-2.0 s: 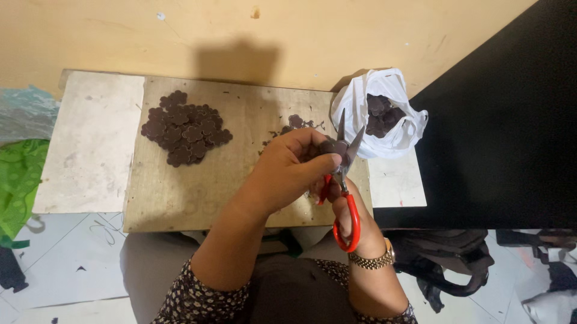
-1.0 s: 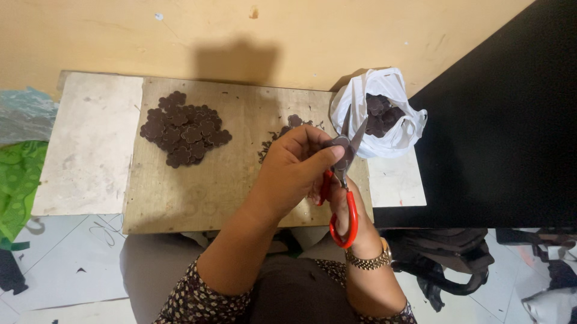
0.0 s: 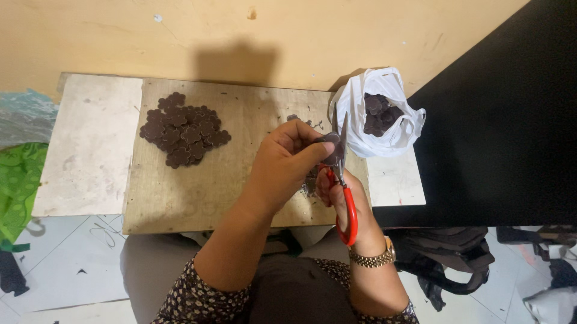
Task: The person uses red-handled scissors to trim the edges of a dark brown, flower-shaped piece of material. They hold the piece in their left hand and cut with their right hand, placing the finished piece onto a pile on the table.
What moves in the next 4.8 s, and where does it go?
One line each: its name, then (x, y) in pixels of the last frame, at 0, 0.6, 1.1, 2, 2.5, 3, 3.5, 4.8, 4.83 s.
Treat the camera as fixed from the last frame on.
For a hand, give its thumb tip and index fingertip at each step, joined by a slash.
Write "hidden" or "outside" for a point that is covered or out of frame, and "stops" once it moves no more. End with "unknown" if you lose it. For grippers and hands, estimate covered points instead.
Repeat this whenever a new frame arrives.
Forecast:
dark brown flower-shaped piece: (329, 144) (327, 143) (324, 144) (318, 139) (315, 135) (319, 138) (317, 137) (320, 131) (319, 131)
left hand: (327, 147)/(319, 144) (326, 144)/(317, 143) (322, 142)/(317, 141) (322, 139)/(315, 135) (321, 138)/(316, 131) (326, 144)/(321, 137) (325, 141)/(321, 136) (326, 142)/(326, 141) (326, 142)/(326, 142)
right hand: (341, 188)/(323, 190) (336, 188)/(323, 191) (331, 189)/(322, 191) (324, 183)/(321, 192) (326, 184)/(322, 190) (335, 186)/(323, 192) (333, 184)/(320, 188) stops

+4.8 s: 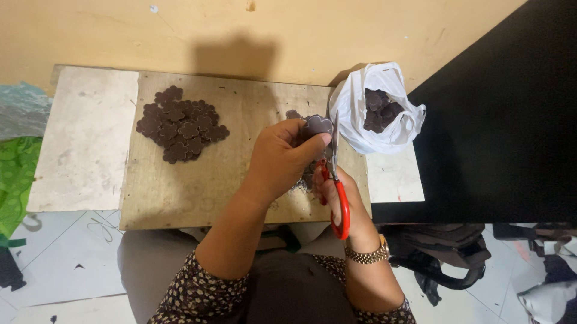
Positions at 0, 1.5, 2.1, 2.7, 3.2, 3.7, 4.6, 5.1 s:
dark brown flower-shaped piece: (318, 127) (319, 126) (316, 124) (319, 127) (321, 127) (321, 131) (326, 139) (322, 138)
left hand: (325, 138)/(325, 138) (322, 140)/(313, 148) (320, 138)/(313, 146) (321, 138)/(317, 141) (321, 138)/(317, 148) (321, 141)/(314, 148) (326, 149)/(325, 146) (321, 144)/(321, 144)
right hand: (327, 181)/(314, 179) (327, 183)/(315, 180) (331, 180)/(318, 183) (329, 186)/(316, 186) (332, 186)/(317, 186) (325, 187)/(314, 188) (339, 199)/(309, 169) (343, 205)/(309, 185)

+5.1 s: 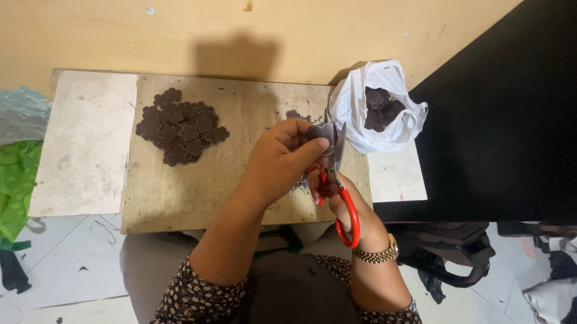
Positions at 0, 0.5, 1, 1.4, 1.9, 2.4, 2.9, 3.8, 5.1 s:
left hand: (321, 143)/(321, 143) (324, 145)/(323, 142) (324, 143)/(322, 137) (329, 152)/(330, 147) (328, 148)/(328, 145) (328, 151)/(326, 147) (332, 145)/(330, 146) (330, 143)/(328, 143) (322, 140)/(321, 142)
right hand: (345, 204)/(310, 184) (334, 194)/(313, 176) (332, 193)/(319, 191) (341, 198)/(309, 180) (344, 197)/(319, 193) (339, 187)/(319, 190) (342, 182)/(322, 186) (337, 186)/(315, 179) (323, 179)/(317, 188)

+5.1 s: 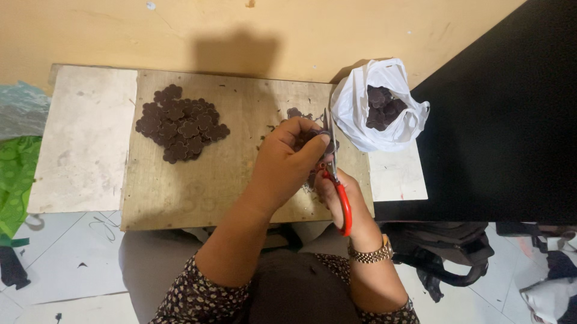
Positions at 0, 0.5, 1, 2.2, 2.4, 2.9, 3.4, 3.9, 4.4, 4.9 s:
dark brown flower-shaped piece: (320, 140) (314, 135) (317, 136) (319, 129) (320, 129) (321, 129) (324, 128) (324, 128) (317, 135) (318, 132)
left hand: (322, 139)/(322, 140) (322, 136)/(321, 133) (326, 139)/(322, 139) (323, 138)/(317, 116) (327, 138)/(317, 115) (325, 138)/(315, 115) (327, 140)/(314, 114) (327, 139)/(313, 115) (321, 146)/(309, 120) (319, 143)/(306, 115)
right hand: (323, 178)/(318, 187) (330, 190)/(317, 191) (328, 185)/(313, 177) (327, 182)/(312, 181) (331, 182)/(312, 179) (334, 181)/(319, 188) (332, 186)/(312, 178) (333, 180)/(316, 182) (329, 190)/(316, 184) (331, 188)/(324, 196)

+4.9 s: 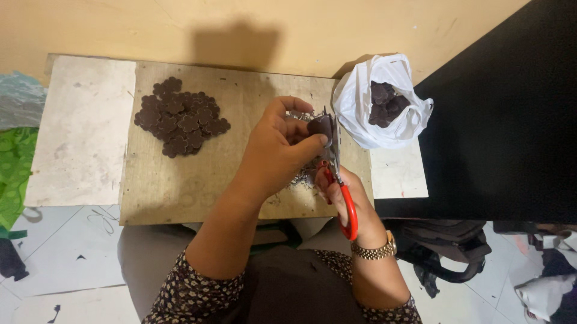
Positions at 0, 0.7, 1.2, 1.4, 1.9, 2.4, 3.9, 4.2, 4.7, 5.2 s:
dark brown flower-shaped piece: (321, 129) (322, 133) (323, 132) (327, 137) (326, 136) (326, 139) (334, 147) stops
left hand: (322, 140)/(309, 111) (322, 145)/(307, 116) (325, 140)/(312, 121) (328, 146)/(323, 138) (329, 142)/(325, 135) (324, 149)/(323, 143) (336, 152)/(332, 151) (336, 151)/(330, 149) (328, 141)/(326, 145) (329, 143)/(331, 148)
right hand: (334, 186)/(326, 193) (335, 192)/(315, 185) (336, 191)/(320, 189) (339, 195)/(315, 188) (338, 192)/(316, 189) (336, 198)/(315, 180) (344, 199)/(313, 176) (345, 194)/(317, 185) (342, 188)/(313, 175) (342, 189)/(320, 189)

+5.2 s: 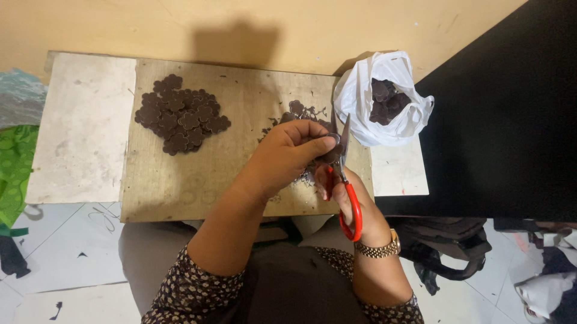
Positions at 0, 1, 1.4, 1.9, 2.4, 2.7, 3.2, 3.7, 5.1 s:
dark brown flower-shaped piece: (330, 146) (333, 140) (331, 138) (328, 139) (327, 138) (319, 132) (320, 133) (320, 134) (328, 123)
left hand: (330, 140)/(332, 145) (332, 136)/(336, 140) (331, 135)/(332, 137) (330, 135)/(330, 136) (328, 137)/(328, 135) (322, 132)/(323, 133) (326, 135)/(325, 137) (325, 136)/(324, 137) (323, 130)/(328, 119)
right hand: (343, 186)/(321, 186) (342, 180)/(317, 167) (337, 175)/(320, 177) (336, 176)/(318, 177) (337, 180)/(320, 180) (341, 176)/(325, 185) (338, 185)/(318, 179) (332, 180)/(321, 184) (339, 187)/(319, 175)

